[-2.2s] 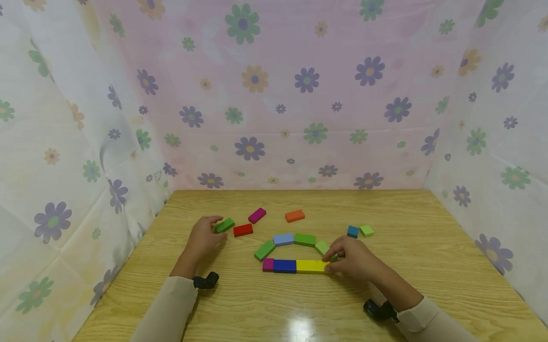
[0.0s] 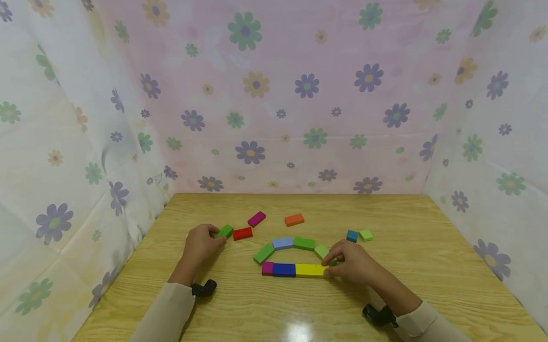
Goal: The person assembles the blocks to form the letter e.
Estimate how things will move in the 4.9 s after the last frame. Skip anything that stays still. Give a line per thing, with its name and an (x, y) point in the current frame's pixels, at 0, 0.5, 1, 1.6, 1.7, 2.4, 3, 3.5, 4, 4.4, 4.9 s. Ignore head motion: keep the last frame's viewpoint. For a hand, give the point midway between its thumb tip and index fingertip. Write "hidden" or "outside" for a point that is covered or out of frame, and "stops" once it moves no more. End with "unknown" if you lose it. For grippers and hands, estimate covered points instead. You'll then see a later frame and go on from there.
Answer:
green rectangular block: (224, 233) (225, 238) (234, 251) (243, 267) (243, 269) (248, 273) (252, 274) stops
left hand: (227, 237) (228, 243) (237, 258) (246, 275) (248, 276) (254, 281) (259, 282) stops

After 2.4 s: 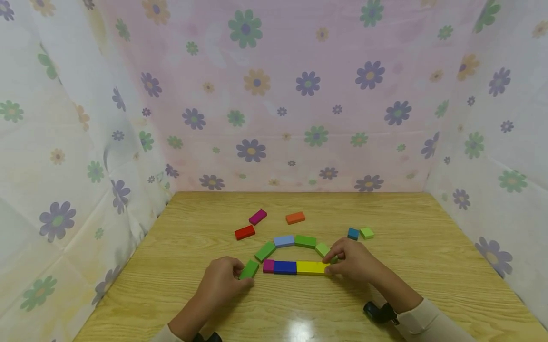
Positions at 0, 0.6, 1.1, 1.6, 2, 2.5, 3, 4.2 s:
left hand: (255, 278) (261, 280) (262, 280) (259, 279) (260, 278) (260, 278) (261, 277) (251, 243)

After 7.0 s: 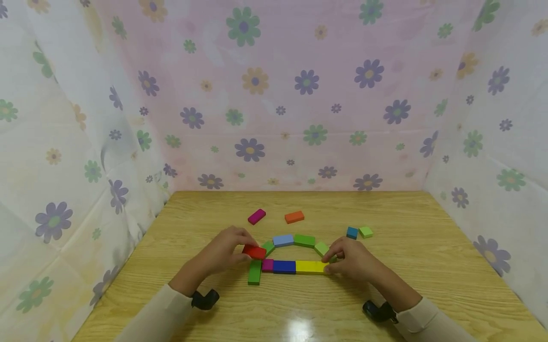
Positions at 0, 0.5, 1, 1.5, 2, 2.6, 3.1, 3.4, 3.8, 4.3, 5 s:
red rectangular block: (254, 252) (260, 268) (268, 287) (268, 293) (266, 295) (265, 296) stops
left hand: (259, 255) (265, 273) (273, 287) (273, 291) (271, 292) stops

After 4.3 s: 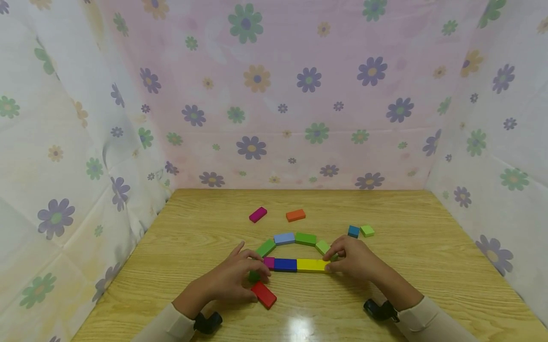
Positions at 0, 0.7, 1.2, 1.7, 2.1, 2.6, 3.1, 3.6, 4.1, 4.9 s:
left hand: (268, 291) (268, 290) (267, 290) (267, 288) (268, 283) (263, 249) (262, 231) (262, 217) stops

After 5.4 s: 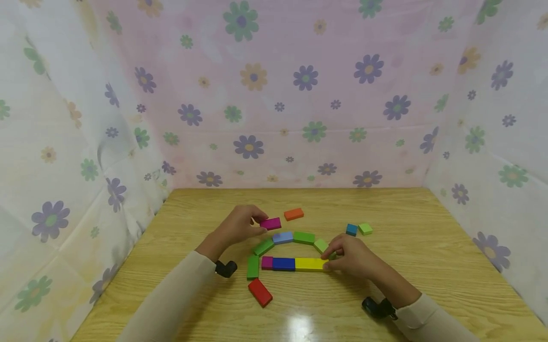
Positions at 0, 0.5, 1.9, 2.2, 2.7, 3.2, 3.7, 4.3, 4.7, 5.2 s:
magenta rectangular block: (271, 224) (278, 245) (285, 304) stops
left hand: (273, 228) (279, 249) (282, 304) (282, 307) stops

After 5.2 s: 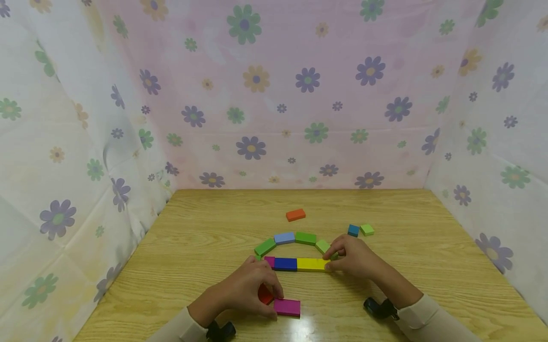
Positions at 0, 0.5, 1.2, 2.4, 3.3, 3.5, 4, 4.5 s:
orange rectangular block: (295, 215) (295, 215) (295, 215) (298, 215) (303, 223) (304, 231) (310, 253) (316, 278)
left hand: (285, 311) (291, 272) (304, 221) (299, 222) (307, 228) (308, 236) (313, 260) (319, 284)

